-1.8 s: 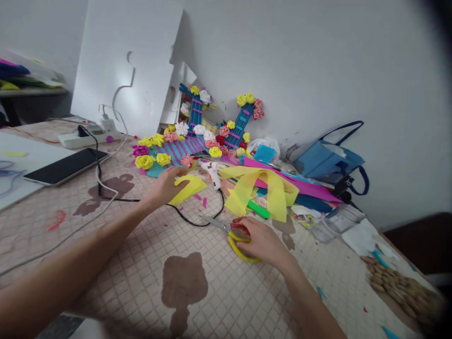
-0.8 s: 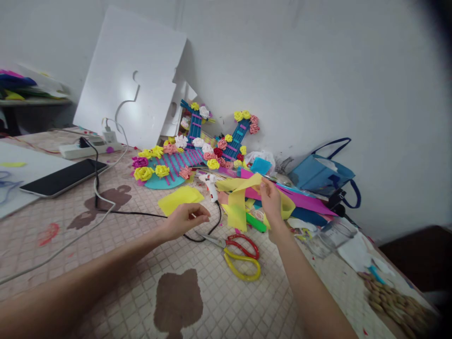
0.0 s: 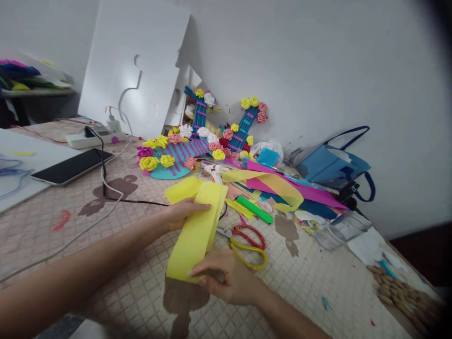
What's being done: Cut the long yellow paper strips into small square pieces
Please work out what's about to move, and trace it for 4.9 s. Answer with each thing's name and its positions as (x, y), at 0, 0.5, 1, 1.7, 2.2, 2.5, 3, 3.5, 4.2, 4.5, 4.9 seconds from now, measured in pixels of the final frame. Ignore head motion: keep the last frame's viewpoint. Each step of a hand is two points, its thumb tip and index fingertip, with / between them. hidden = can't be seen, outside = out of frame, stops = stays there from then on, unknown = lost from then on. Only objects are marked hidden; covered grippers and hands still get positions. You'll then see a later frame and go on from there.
long yellow paper strip: (198, 232) (203, 253) (206, 261) (207, 264) (202, 261) (202, 261) (200, 262) (200, 263) (199, 266) stops
left hand: (214, 207)/(217, 210) (225, 233)/(223, 234) (225, 231)/(223, 233) (227, 233)/(223, 230) (223, 218)/(211, 231) (224, 227)/(213, 229) (225, 223)/(209, 228) (225, 220)/(219, 221) (221, 212)/(214, 218) stops
right hand: (198, 289)/(188, 285) (233, 218)/(229, 212) (232, 219)/(229, 217) (235, 218)/(233, 216) (235, 217)/(234, 214) (235, 216)/(234, 214) (235, 216)/(234, 217) (235, 216)/(233, 222) (231, 218)/(230, 226) stops

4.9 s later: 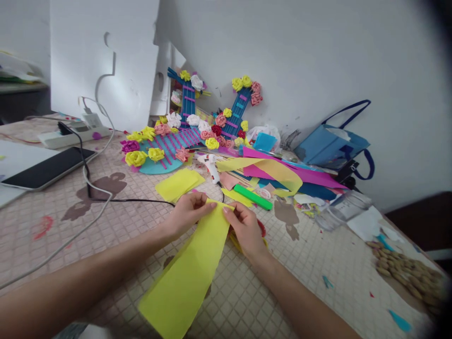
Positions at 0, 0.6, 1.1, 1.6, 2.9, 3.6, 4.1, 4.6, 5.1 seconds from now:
long yellow paper strip: (190, 267) (191, 267) (191, 266) (188, 273) (238, 211) (244, 194) (240, 192) (242, 196) (246, 201)
left hand: (217, 205)/(208, 212) (219, 206)/(214, 212) (222, 221)/(221, 224) (222, 230)/(218, 234) (217, 226)/(215, 229) (206, 195)/(201, 199) (200, 188)/(199, 191) (207, 199)/(202, 198) (210, 215)/(208, 209)
right hand: (225, 210)/(224, 215) (227, 208)/(226, 215) (230, 206)/(228, 212) (224, 211)/(223, 214) (274, 185)/(276, 188) (286, 183)/(287, 185) (281, 184)/(284, 186) (284, 183)/(286, 185) (287, 183)/(289, 186)

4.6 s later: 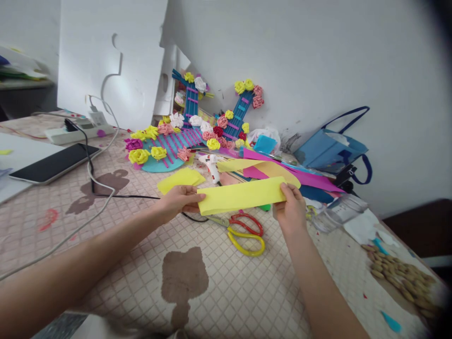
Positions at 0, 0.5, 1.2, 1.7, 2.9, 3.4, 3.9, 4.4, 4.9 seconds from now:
long yellow paper strip: (242, 196) (245, 200) (238, 186) (227, 189) (171, 249) (184, 268) (179, 270) (181, 269) (181, 266)
left hand: (207, 197)/(203, 197) (210, 213)/(208, 207) (198, 186)/(194, 180) (190, 178)/(183, 174) (188, 176)/(189, 174) (208, 206)/(213, 199) (213, 207)/(213, 199) (210, 200)/(211, 203) (211, 196)/(211, 203)
right hand: (282, 184)/(284, 187) (285, 184)/(287, 187) (281, 185)/(283, 186) (268, 192)/(269, 179) (214, 275)/(182, 248) (211, 219)/(210, 209) (218, 208)/(218, 212) (220, 207)/(219, 211) (224, 205)/(219, 208)

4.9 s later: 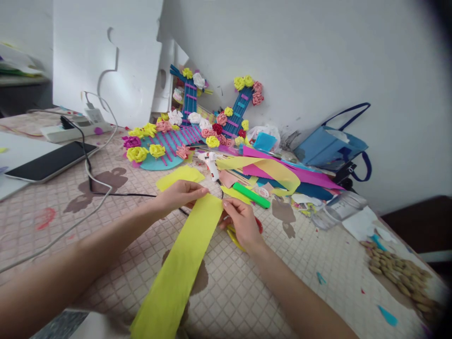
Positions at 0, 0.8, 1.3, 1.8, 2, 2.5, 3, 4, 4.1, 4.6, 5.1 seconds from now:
red and yellow scissors: (237, 234) (238, 229) (245, 210) (238, 220) (234, 223) (232, 229) stops
long yellow paper strip: (181, 264) (184, 252) (177, 222) (175, 218) (175, 218) (175, 219) (172, 217) (169, 215) (169, 216) (167, 215) (163, 216)
left hand: (211, 194)/(210, 201) (207, 208)/(210, 211) (197, 183)/(198, 188) (194, 181)/(194, 184) (193, 179)/(193, 182) (195, 182)/(196, 187) (191, 190)/(193, 193) (185, 207)/(189, 204) (184, 206)/(187, 204) (181, 205)/(185, 202) (180, 207)/(184, 203)
right hand: (223, 202)/(218, 206) (236, 235)/(237, 216) (246, 215)/(246, 210) (257, 216)/(224, 226) (254, 210)/(218, 235) (252, 209)/(213, 242) (253, 207)/(216, 241) (244, 209)/(222, 244) (245, 209)/(222, 244) (247, 211)/(222, 243) (243, 214)/(220, 247)

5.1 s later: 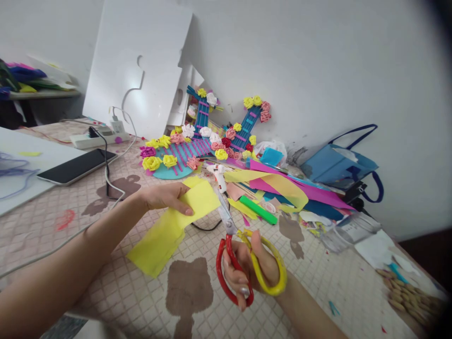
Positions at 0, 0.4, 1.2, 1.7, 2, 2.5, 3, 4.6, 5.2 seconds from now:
red and yellow scissors: (240, 246) (240, 245) (238, 246) (237, 245) (246, 229) (243, 230) (257, 230) stops
long yellow paper strip: (174, 225) (175, 228) (174, 227) (174, 228) (176, 226) (197, 243) (215, 241) (218, 244) (221, 236)
left hand: (191, 217)/(194, 213) (196, 224)/(199, 220) (196, 227)/(200, 222) (195, 227)/(200, 223) (197, 217)/(198, 214) (217, 204)/(215, 209) (226, 218)/(216, 224) (222, 212)/(224, 213) (229, 223)/(226, 225)
right hand: (252, 229)/(229, 262) (252, 226)/(227, 262) (251, 227)/(224, 261) (249, 227)/(230, 261) (241, 229)/(236, 238) (240, 226)/(237, 223) (235, 224)/(236, 235) (243, 225)/(237, 224) unknown

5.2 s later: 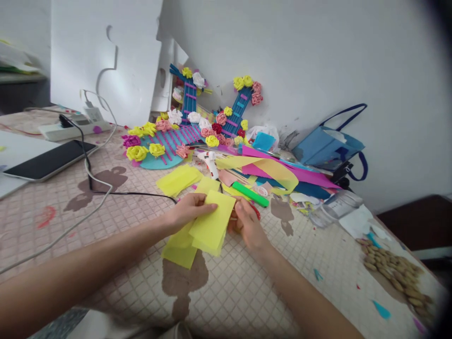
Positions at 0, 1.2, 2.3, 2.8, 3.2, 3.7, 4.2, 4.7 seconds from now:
long yellow paper strip: (213, 221) (226, 203) (222, 201) (221, 199) (220, 200) (224, 219) (223, 224) (222, 230)
left hand: (220, 207)/(218, 210) (224, 214)/(219, 218) (221, 216)/(216, 216) (219, 215)/(213, 216) (217, 216)/(211, 217) (215, 233)/(205, 232) (214, 236)/(201, 233) (210, 244)/(202, 240)

